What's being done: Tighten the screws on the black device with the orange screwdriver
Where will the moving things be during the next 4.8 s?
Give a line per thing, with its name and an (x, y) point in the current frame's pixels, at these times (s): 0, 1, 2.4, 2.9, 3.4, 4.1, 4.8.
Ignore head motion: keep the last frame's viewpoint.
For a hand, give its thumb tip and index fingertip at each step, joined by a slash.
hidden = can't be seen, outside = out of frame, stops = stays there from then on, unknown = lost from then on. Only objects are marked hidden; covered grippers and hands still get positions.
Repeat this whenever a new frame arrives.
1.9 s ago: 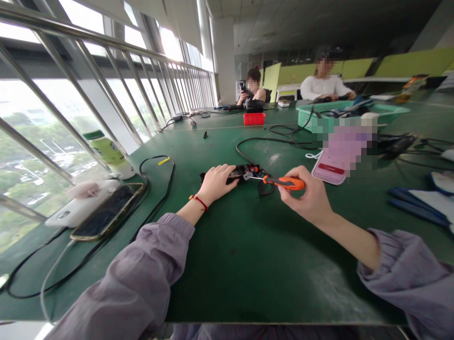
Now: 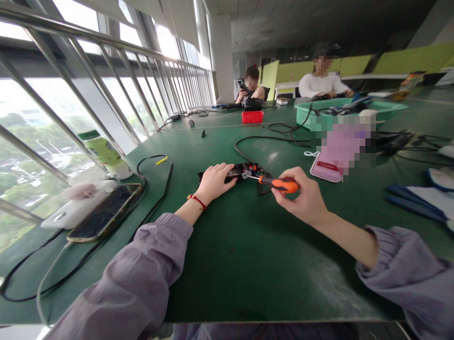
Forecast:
right hand: (274, 192)/(282, 188) (273, 192)/(288, 197) (275, 186)/(287, 188) (275, 187)/(284, 187) (273, 189)/(289, 193) (270, 195)/(284, 197) (275, 188)/(288, 193)

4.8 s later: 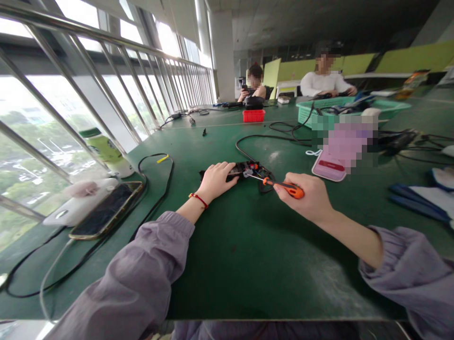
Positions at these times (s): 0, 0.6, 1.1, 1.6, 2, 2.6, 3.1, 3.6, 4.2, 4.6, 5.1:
orange and black screwdriver: (279, 186) (287, 178) (286, 178) (286, 178) (284, 174) (284, 182) (281, 177) (282, 182) (280, 180) (279, 177) (281, 185)
right hand: (277, 186)/(291, 192) (289, 176)/(304, 188) (288, 175)/(302, 187) (290, 173)/(304, 188) (289, 179)/(295, 179) (283, 182)/(293, 187) (283, 183)/(292, 184) (281, 186)/(291, 187) (281, 186)/(289, 186) (281, 186)/(289, 185) (279, 187)/(292, 192)

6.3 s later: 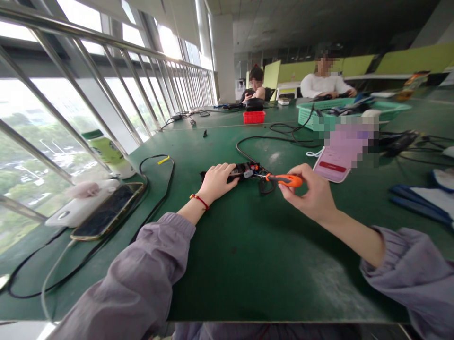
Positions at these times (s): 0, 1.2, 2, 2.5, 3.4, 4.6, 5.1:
orange and black screwdriver: (281, 179) (282, 186) (281, 181) (283, 187) (262, 198) (282, 198) (267, 199)
black corded device: (235, 171) (235, 171) (235, 171) (235, 171) (184, 172) (227, 173) (238, 178)
left hand: (237, 178)/(236, 168) (237, 179)/(236, 168) (237, 178)/(237, 167) (237, 179)/(237, 168) (189, 175)/(181, 174) (227, 179)/(227, 167) (195, 169)/(201, 160)
right hand: (281, 187)/(290, 187) (280, 189)/(294, 193) (281, 187)/(291, 188) (280, 187)/(292, 191) (267, 210)/(267, 202) (277, 198)/(283, 203) (268, 206)/(269, 204)

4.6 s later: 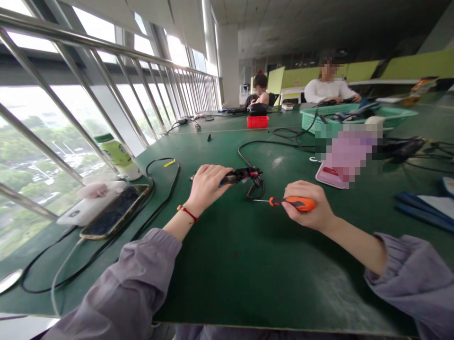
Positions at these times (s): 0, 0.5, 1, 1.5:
orange and black screwdriver: (285, 202) (271, 203) (268, 205) (267, 206)
black corded device: (231, 177) (241, 181) stops
left hand: (231, 182)/(231, 171) (200, 171)/(205, 163) (197, 177)/(204, 172) (203, 183)/(207, 186)
right hand: (280, 202)/(286, 208) (271, 210)/(272, 208) (269, 213)/(269, 210) (270, 214)/(269, 210)

